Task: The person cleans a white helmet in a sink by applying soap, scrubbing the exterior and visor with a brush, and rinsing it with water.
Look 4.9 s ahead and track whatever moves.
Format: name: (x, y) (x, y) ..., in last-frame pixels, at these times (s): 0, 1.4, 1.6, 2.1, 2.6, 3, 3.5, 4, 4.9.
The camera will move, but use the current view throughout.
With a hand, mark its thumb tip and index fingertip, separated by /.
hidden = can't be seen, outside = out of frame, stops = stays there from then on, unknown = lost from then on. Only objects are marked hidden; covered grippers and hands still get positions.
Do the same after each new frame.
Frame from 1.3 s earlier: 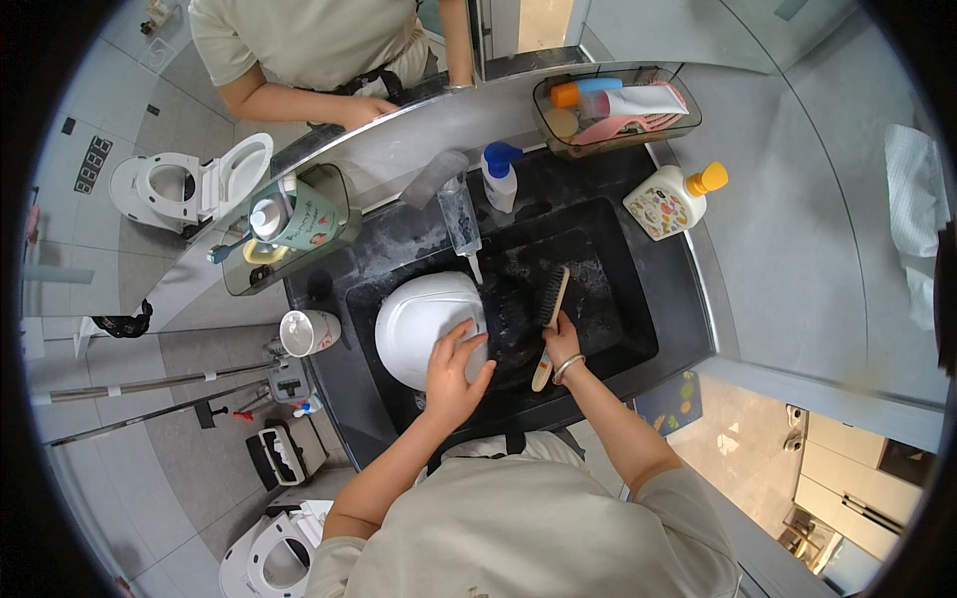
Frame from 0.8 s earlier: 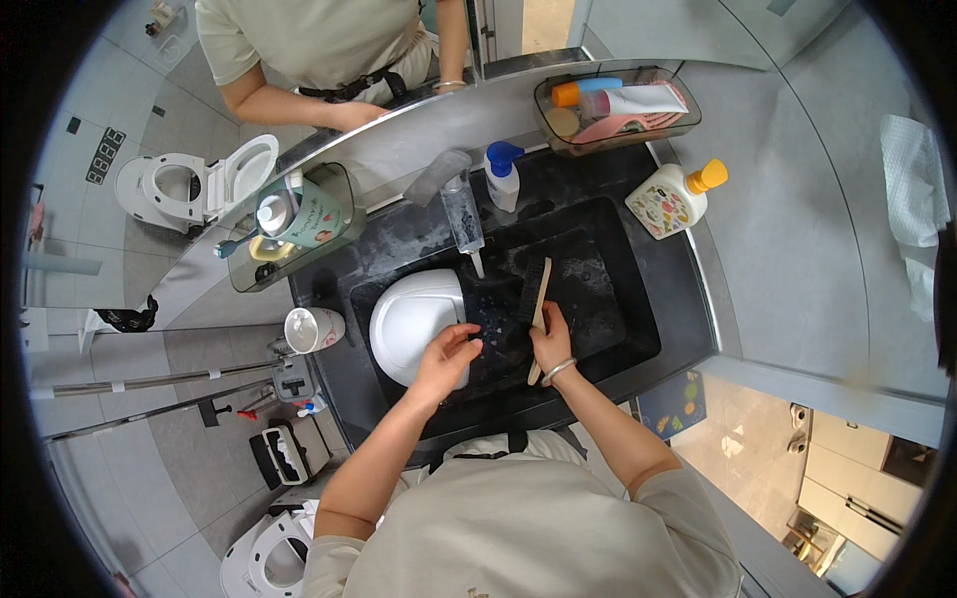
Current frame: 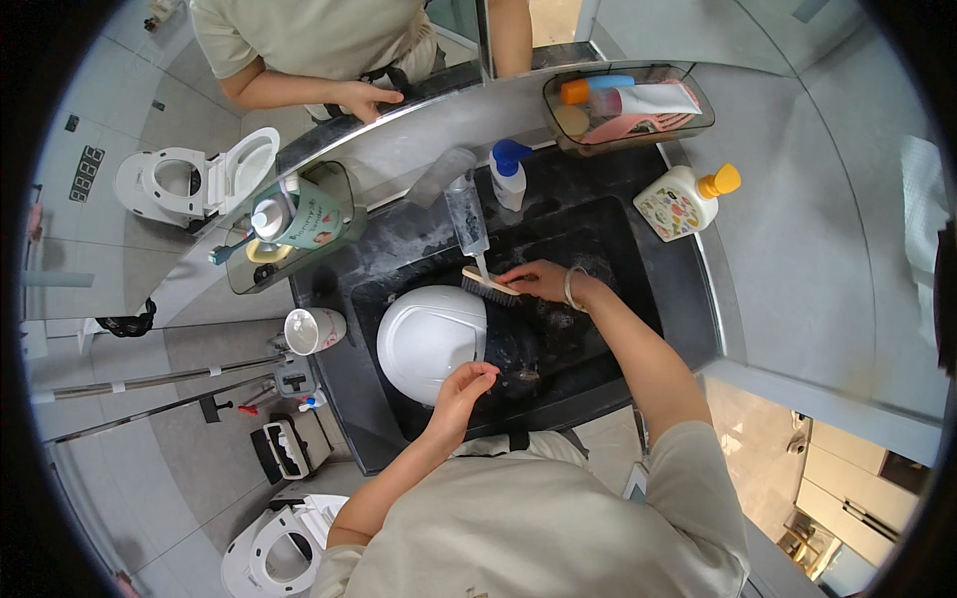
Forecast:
white helmet with dark visor: (453, 344) (453, 344) (453, 344) (453, 344) (453, 344) (456, 330) (451, 322) (451, 325) (456, 330)
wooden scrub brush: (505, 289) (578, 310) (583, 316) (591, 323) (564, 306) (568, 317) stops
left hand: (493, 377)/(497, 372) (454, 309)/(464, 302) (462, 304)/(472, 300) (452, 298)/(465, 294) (403, 334)/(420, 328) (397, 345)/(416, 337) (396, 342)/(416, 335) (396, 349)/(415, 343) (450, 343)/(463, 340)
right hand: (513, 287)/(500, 282) (564, 313)/(562, 295) (564, 317)/(565, 297) (575, 323)/(571, 308) (566, 303)/(561, 291) (503, 307)/(501, 299) (506, 308)/(503, 297) (507, 307)/(505, 298) (457, 256)/(468, 257)

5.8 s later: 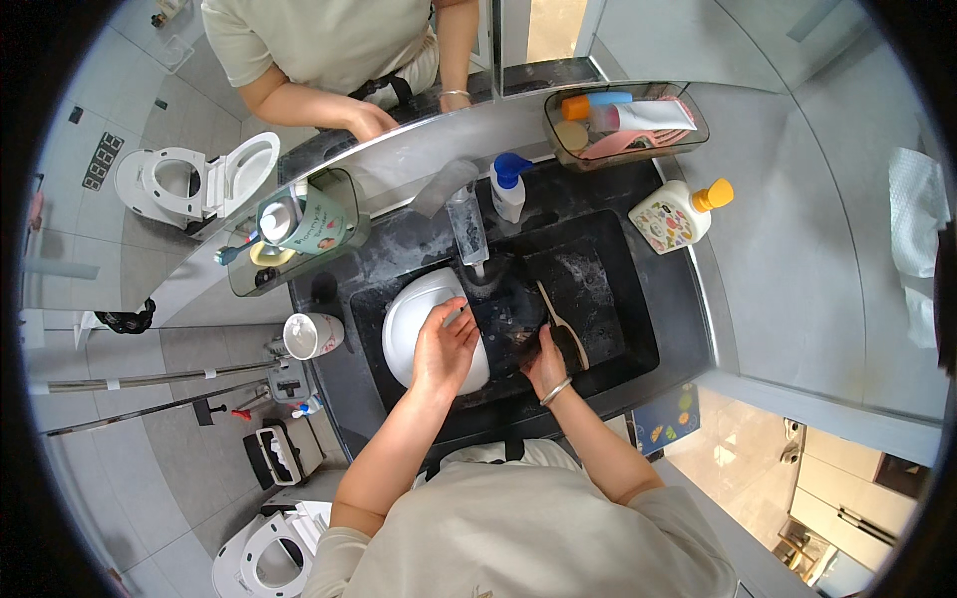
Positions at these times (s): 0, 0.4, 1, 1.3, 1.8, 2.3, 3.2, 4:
white helmet with dark visor: (462, 326) (469, 330) (485, 342) (480, 344) (492, 341) (452, 339) (446, 338) (454, 362)
left hand: (447, 303)/(462, 301) (453, 302)/(469, 306) (418, 313)/(423, 302) (420, 305)/(424, 309) (441, 321)/(467, 330) (411, 346)/(446, 341) (397, 338)/(434, 334) (424, 295)/(443, 312)
right hand: (543, 325)/(526, 325) (540, 343)/(513, 342) (571, 314)/(548, 312) (572, 300)/(540, 307) (573, 265)/(549, 289) (491, 245)/(508, 263) (516, 254)/(509, 272) (565, 300)/(528, 309)

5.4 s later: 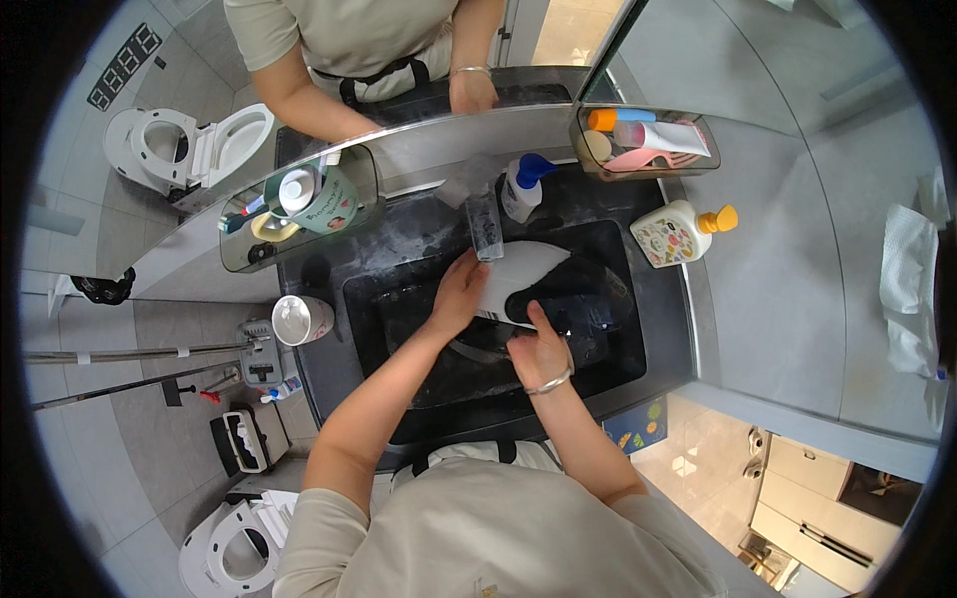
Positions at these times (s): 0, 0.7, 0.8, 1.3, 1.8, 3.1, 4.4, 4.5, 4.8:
white helmet with dark visor: (538, 292) (535, 291) (539, 294) (555, 305) (581, 309) (595, 314) (564, 339) (560, 338) (556, 337)
left hand: (480, 269)/(481, 255) (447, 273)/(459, 280) (452, 292)/(464, 299) (486, 352)/(482, 328) (496, 358)/(495, 322) (477, 317)/(479, 323) (461, 308)/(489, 313) (459, 309)/(486, 313) (452, 309)/(472, 304)
right hand: (530, 305)/(533, 291) (562, 306)/(550, 297) (573, 307)/(559, 298) (617, 313)/(591, 298) (695, 347)/(647, 314) (719, 362)/(690, 323) (656, 355)/(620, 324) (654, 354)/(618, 324) (652, 350)/(609, 327)

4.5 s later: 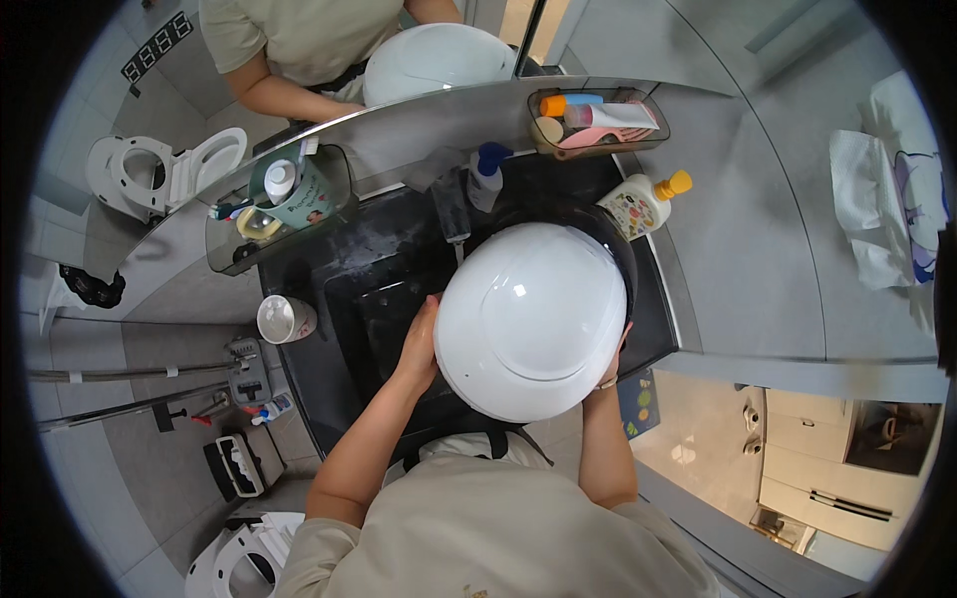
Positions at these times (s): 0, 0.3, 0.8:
left hand: (433, 293)/(460, 296) (426, 293)/(446, 289) (430, 276)/(438, 270)

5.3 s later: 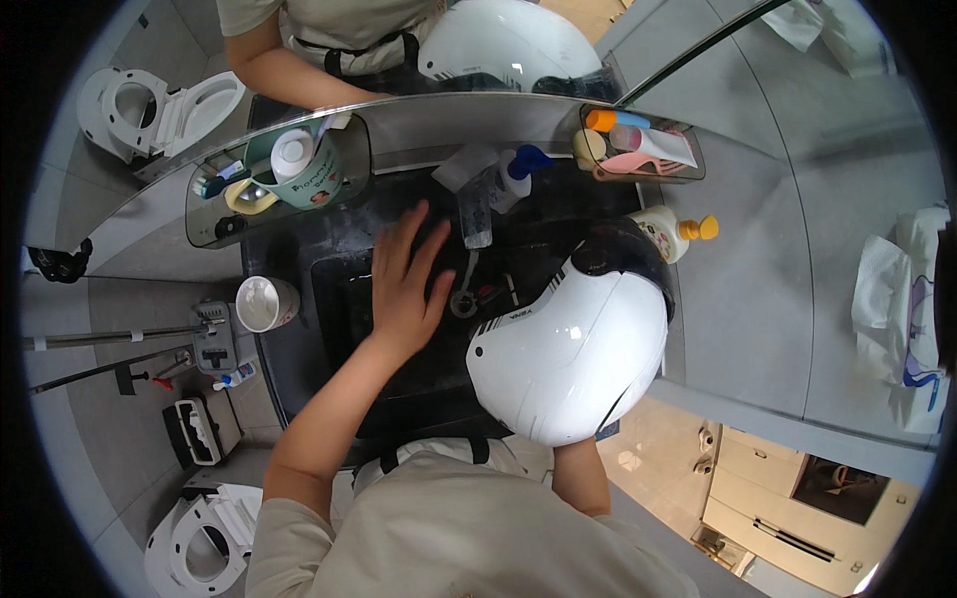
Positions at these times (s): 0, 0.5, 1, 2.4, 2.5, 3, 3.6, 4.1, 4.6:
white helmet with dark visor: hidden hidden (523, 327) (464, 352) (443, 355) (471, 358) (469, 335) (455, 340) (456, 344)
left hand: (448, 271)/(448, 225) (447, 253)/(450, 205) (439, 287)/(454, 296) (384, 384)/(413, 362) (374, 397)/(400, 375) (376, 365)/(404, 349) (385, 339)/(413, 328) (378, 344)/(407, 334) (370, 336)/(399, 325)

